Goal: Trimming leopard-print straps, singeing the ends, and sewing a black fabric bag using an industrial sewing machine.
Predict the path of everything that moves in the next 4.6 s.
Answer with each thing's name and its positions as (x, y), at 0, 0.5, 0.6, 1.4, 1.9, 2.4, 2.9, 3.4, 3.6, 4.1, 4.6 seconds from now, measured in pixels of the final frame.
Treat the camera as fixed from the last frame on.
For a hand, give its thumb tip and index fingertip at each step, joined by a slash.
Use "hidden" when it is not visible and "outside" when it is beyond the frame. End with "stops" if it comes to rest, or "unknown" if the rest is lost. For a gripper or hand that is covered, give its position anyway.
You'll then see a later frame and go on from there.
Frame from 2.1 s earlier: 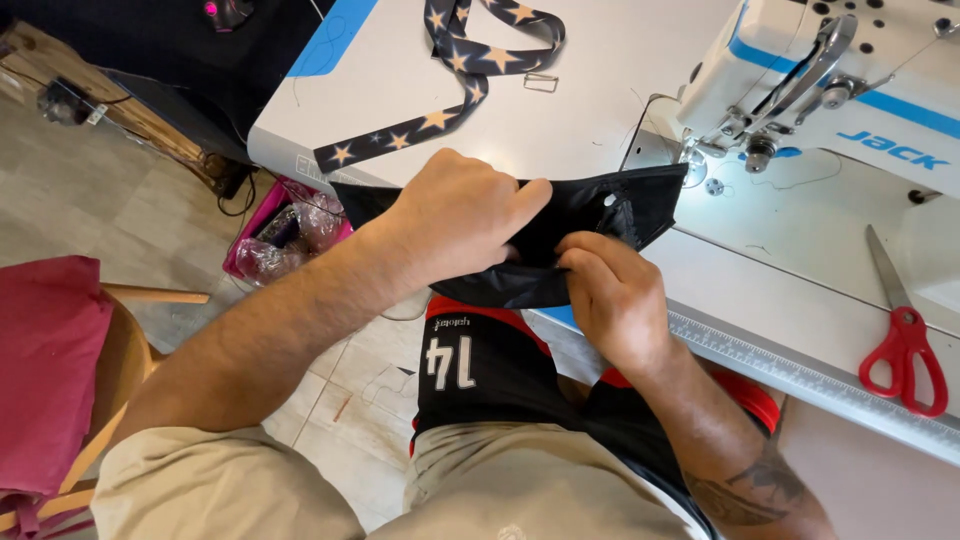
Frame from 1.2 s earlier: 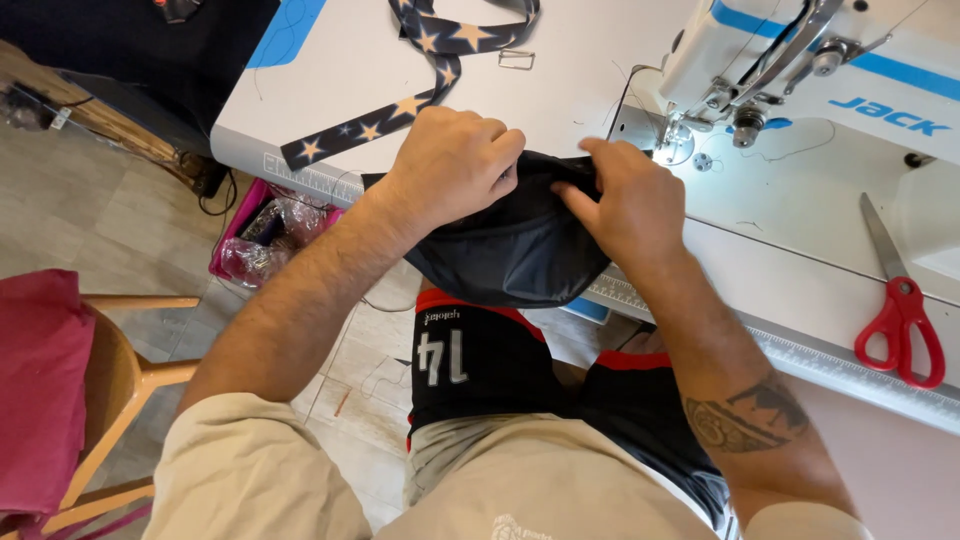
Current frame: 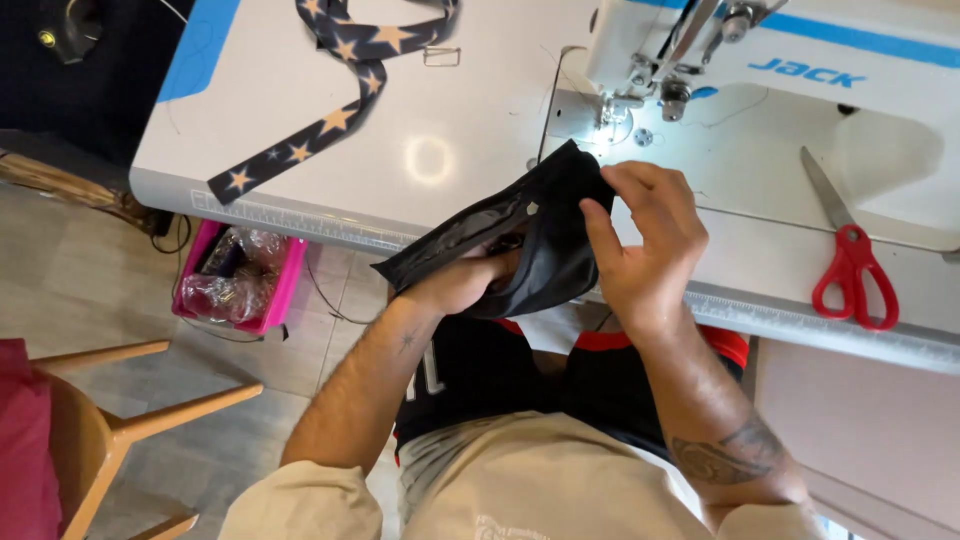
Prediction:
black fabric waist bag: (518, 233) (540, 262) (541, 262) (484, 263) (449, 256) (463, 274) (475, 300) (485, 316) (489, 311) (499, 311) (464, 278)
short star-print strap with metal ring: hidden hidden hidden hidden hidden hidden (479, 316) (465, 337) (470, 321) (500, 303) (489, 298)
left hand: (543, 251)/(552, 235) (554, 279)/(556, 270) (552, 279)/(553, 275) (552, 267)/(552, 245) (518, 281)/(538, 268) (533, 294)/(530, 265) (449, 329)/(513, 277) (425, 367)/(483, 299) (441, 334)/(478, 299) (495, 302)/(513, 283) (492, 283)/(496, 269)
right hand: (590, 195)/(606, 172) (609, 191)/(612, 205) (612, 190)/(614, 209) (619, 299)/(605, 275) (579, 292)/(564, 267) (572, 287)/(562, 279) (564, 288)/(559, 279) (562, 281)/(563, 278) (566, 277)/(564, 274) (569, 291)/(559, 281) (566, 313)/(544, 293)

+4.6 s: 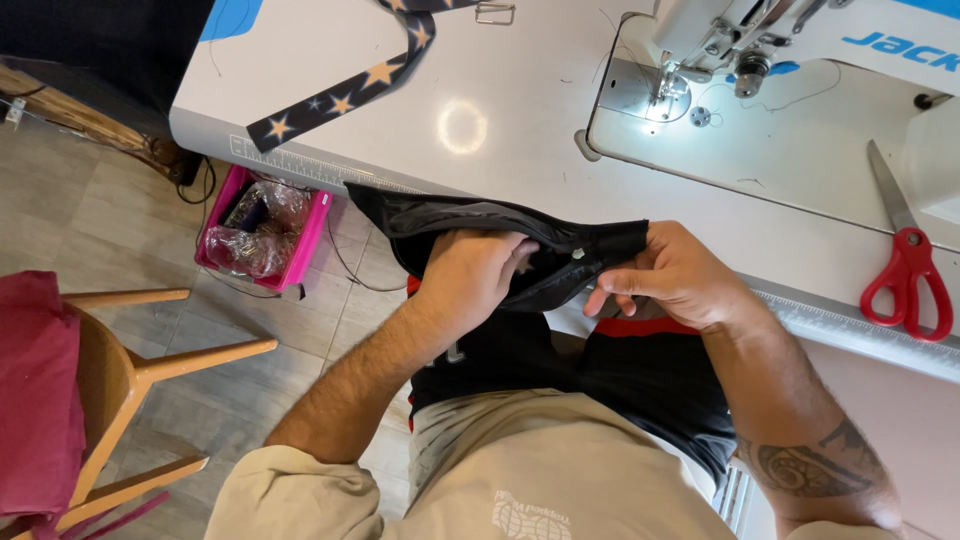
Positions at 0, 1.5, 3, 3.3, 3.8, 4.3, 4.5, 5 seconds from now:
black fabric waist bag: (502, 240) (438, 190) (499, 139) (499, 139) (516, 137) (500, 141) stops
short star-print strap with metal ring: (523, 264) hidden (683, 192) (687, 217) (675, 217) (679, 181) (673, 189) (686, 183)
left hand: (528, 249)/(532, 235) (537, 271)/(532, 199) (678, 202)/(707, 135) (694, 219)/(703, 210) (641, 225)/(669, 166) (605, 225)/(669, 129) (621, 211)/(674, 129) (606, 218)/(655, 167)
right hand: (602, 286)/(581, 264) (572, 299)/(555, 277) (701, 193)/(722, 184) (697, 222)/(714, 203) (693, 212)/(688, 203) (702, 170)/(698, 171) (693, 174)/(691, 177) (713, 171)/(703, 168)

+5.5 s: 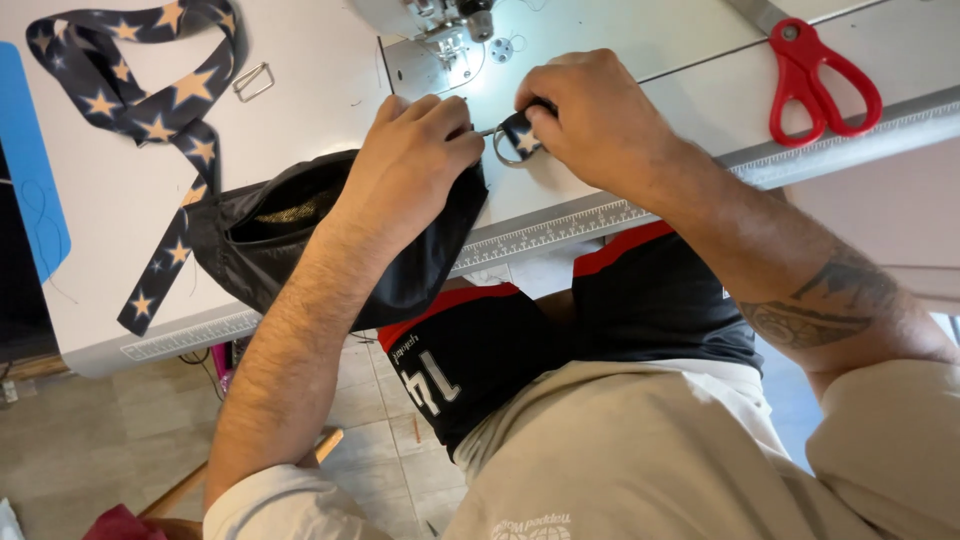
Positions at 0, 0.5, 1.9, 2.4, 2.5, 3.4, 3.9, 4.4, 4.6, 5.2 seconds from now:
short star-print strap with metal ring: (519, 137) (487, 142) (504, 150) (495, 141) (492, 142) (476, 131) (466, 130) (456, 131) (462, 139) hidden
left hand: (445, 151)/(458, 158) (446, 152)/(452, 162) (463, 152)/(473, 158) (451, 144)/(459, 161) (447, 143)/(454, 163) (437, 139)/(449, 162) (445, 139)/(451, 159) (442, 134)/(452, 153) (446, 147)/(442, 160) (458, 134)/(463, 135)
right hand: (532, 103)/(521, 114) (498, 117)/(490, 126) (503, 157)/(498, 143) (498, 148)/(492, 138) (492, 150)/(489, 138) (468, 148)/(475, 139) (463, 146)/(454, 127) (466, 144)/(459, 137) (472, 145)/(465, 124) (481, 173)/(469, 166)

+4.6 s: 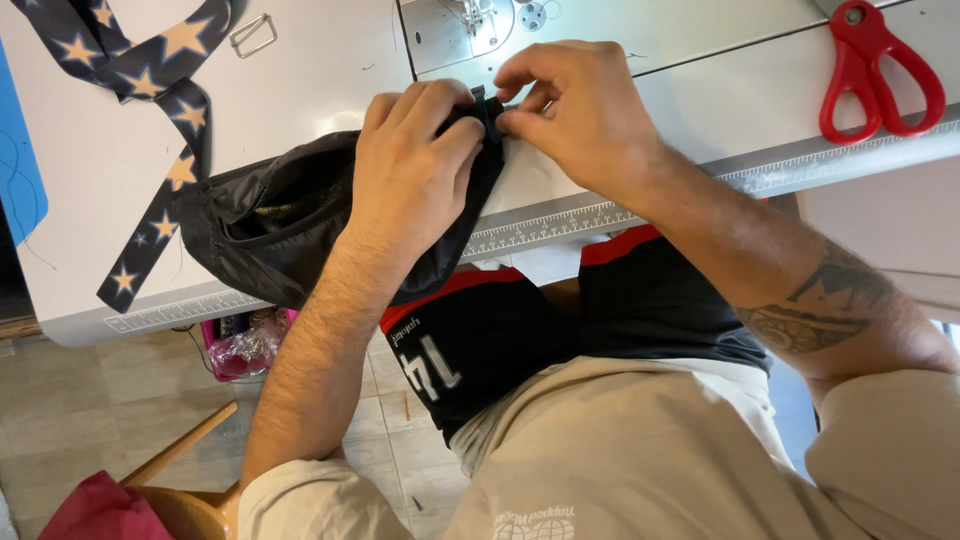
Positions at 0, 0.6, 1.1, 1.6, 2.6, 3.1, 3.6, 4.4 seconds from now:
black fabric waist bag: (322, 214) (318, 211) (346, 216) (316, 218) (323, 215) stops
short star-print strap with metal ring: (490, 117) hidden hidden (492, 132) (487, 129) (482, 127) (481, 130) (489, 138)
left hand: (473, 125)/(468, 139) (484, 110)/(490, 112) (468, 104)/(492, 99) (453, 120)/(461, 91) (490, 183)/(450, 127) (489, 183)/(467, 140) stops
right hand: (500, 124)/(494, 100) (511, 156)/(498, 147) (518, 162)/(501, 147) (520, 161)/(507, 150) (517, 168)/(500, 147) (513, 165)/(494, 146) (511, 165)/(486, 148) (521, 173)/(504, 147)

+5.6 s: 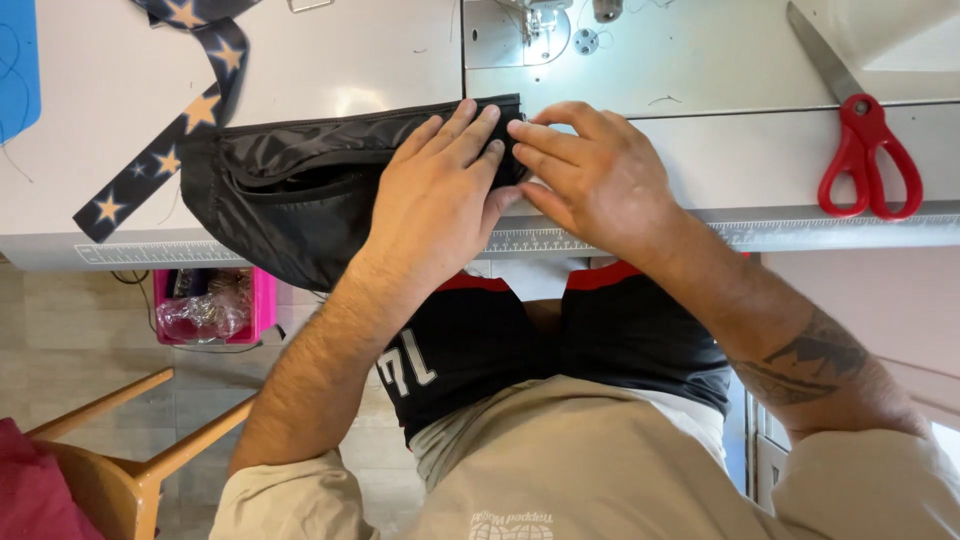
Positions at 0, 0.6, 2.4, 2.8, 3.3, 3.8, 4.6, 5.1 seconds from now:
black fabric waist bag: (348, 187) (352, 148) (349, 79) (344, 81) (349, 79) (350, 96) stops
left hand: (515, 181)/(499, 134) (482, 59)/(452, 61) (522, 107)/(519, 53) (520, 106)/(515, 53) (522, 106)/(517, 46) (532, 108)/(506, 35) (518, 100)/(511, 52) (518, 95)/(508, 48)
right hand: (517, 182)/(516, 149) (513, 150)/(518, 109) unknown

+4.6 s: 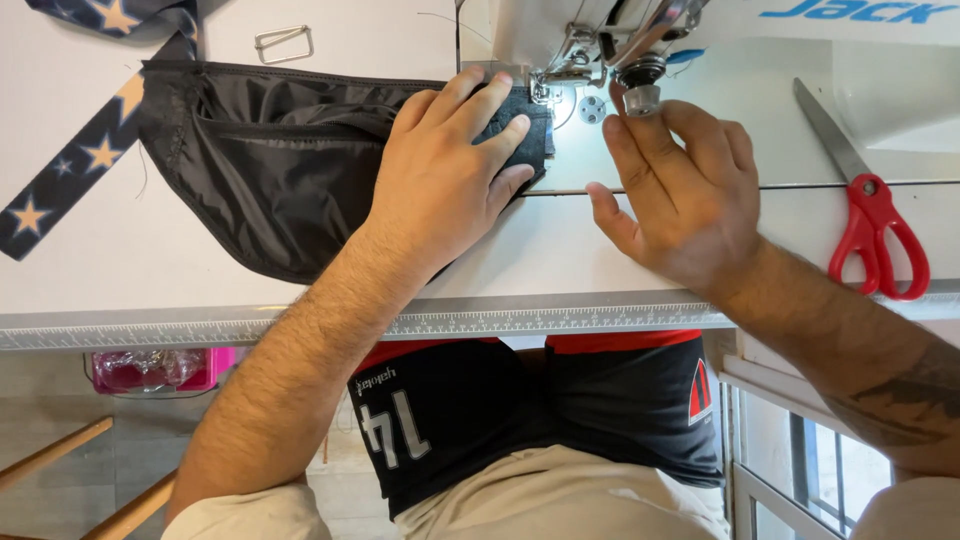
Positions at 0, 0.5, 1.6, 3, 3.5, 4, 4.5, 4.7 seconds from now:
right hand: (593, 177)/(613, 123) (583, 173)/(612, 115) (591, 173)/(615, 119) (604, 177)/(608, 117) (604, 175)/(609, 115) (602, 176)/(609, 114) (566, 234)/(545, 196) (567, 237)/(543, 193)

